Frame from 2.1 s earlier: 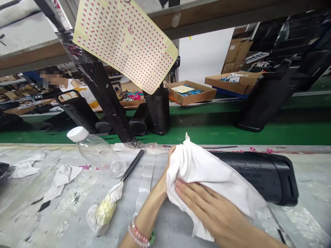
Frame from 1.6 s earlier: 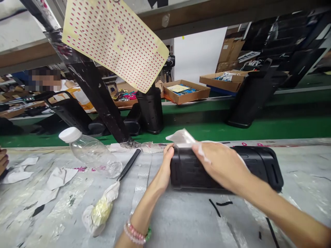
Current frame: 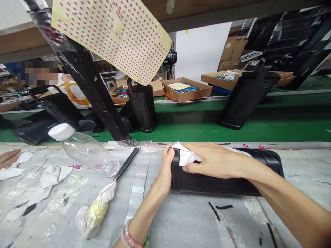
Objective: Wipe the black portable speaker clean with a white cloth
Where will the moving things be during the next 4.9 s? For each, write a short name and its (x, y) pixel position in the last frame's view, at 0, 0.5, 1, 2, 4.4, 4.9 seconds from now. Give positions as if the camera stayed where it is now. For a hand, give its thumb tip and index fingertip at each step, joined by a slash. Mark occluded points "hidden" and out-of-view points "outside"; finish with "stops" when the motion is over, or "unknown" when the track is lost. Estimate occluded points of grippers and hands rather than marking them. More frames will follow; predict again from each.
white wiping cloth: (187, 154) (187, 153) (190, 152) (186, 152) (211, 165) (217, 226)
right hand: (187, 164)/(182, 158) (187, 166)/(186, 160) (194, 165)/(185, 159) (187, 164)/(182, 158) (191, 187)/(172, 173) (227, 197)/(222, 217)

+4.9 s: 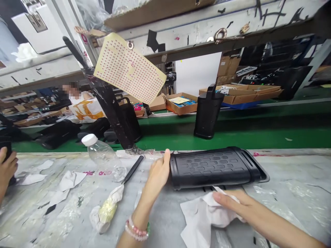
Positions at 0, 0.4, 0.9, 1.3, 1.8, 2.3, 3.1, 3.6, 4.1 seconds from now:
black portable speaker: hidden (215, 170) (215, 170) (215, 170) (215, 170) (215, 170) (211, 164) (207, 166) (211, 165)
white wiping cloth: (207, 215) (216, 220) (203, 229) (191, 216) (188, 214) (233, 130) (176, 157) (196, 137) (290, 145)
clear plastic bottle with white cap: (104, 158) (104, 158) (116, 159) (133, 184) (132, 178) (92, 149) (96, 151) stops
right hand: (213, 189)/(212, 210) (224, 203)/(216, 208) (208, 232)/(188, 207) (192, 184)/(183, 186) (187, 186)/(179, 186) (217, 134)/(205, 127) (185, 166)/(171, 168) (195, 137)/(194, 142) (290, 137)/(288, 149)

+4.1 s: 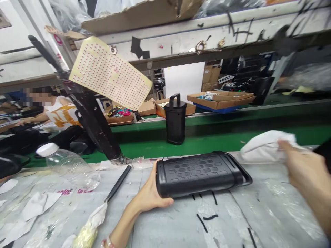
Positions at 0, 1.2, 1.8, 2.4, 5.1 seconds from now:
black portable speaker: (199, 174) (206, 190) (204, 193) (213, 196) (220, 235)
white wiping cloth: (266, 147) hidden (237, 180) (282, 180) (281, 225)
left hand: (174, 203)/(160, 159) (172, 207)/(161, 166) (171, 212)/(161, 170) (170, 207)/(162, 171) outside/(172, 230)

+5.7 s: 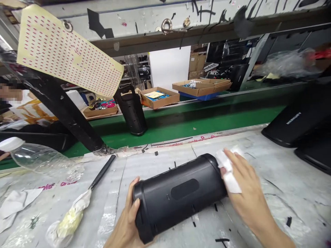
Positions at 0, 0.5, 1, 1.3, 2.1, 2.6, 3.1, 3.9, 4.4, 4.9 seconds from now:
black portable speaker: (180, 196) (183, 183) (189, 177) (186, 161) (173, 151) (170, 151) (170, 151) (157, 129) (158, 143) (156, 144)
white wiping cloth: (230, 169) (237, 177) (248, 177) (217, 120) (190, 106) (189, 108) (191, 109) (187, 109) (193, 109) (217, 100)
left hand: (151, 217)/(139, 195) (171, 209)/(168, 168) (189, 196)/(193, 151) (187, 164)/(156, 134) (158, 116)/(157, 109) (154, 115)/(154, 110) (157, 117)/(154, 111) (180, 135)/(146, 103) (164, 140)/(142, 108) (166, 133)/(150, 107)
right hand: (223, 173)/(215, 157) (231, 170)/(223, 174) (243, 169)/(223, 166) (219, 117)/(200, 109) (189, 103)/(176, 103) (187, 105)/(177, 108) (189, 105)/(181, 112) (186, 107)/(176, 109) (189, 107)/(184, 113) (199, 107)/(192, 103)

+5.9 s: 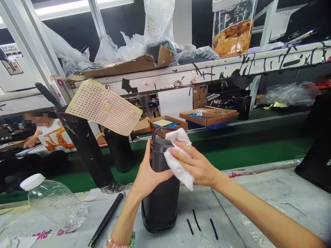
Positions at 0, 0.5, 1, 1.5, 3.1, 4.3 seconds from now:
black portable speaker: (161, 186) (156, 183) (156, 183) (167, 189) (195, 192) (221, 170)
white wiping cloth: (179, 157) (198, 150) (188, 146) (194, 161) (219, 140) (309, 143)
left hand: (172, 170)/(148, 139) (160, 165)/(142, 140) (163, 167)/(141, 139) (169, 167)/(150, 139) (214, 199)/(172, 150) (159, 159)/(185, 175)
right hand: (180, 170)/(170, 158) (200, 145)/(191, 145) (189, 141)/(182, 138) (183, 152)/(174, 147) (219, 136)/(213, 141) (323, 138)/(329, 154)

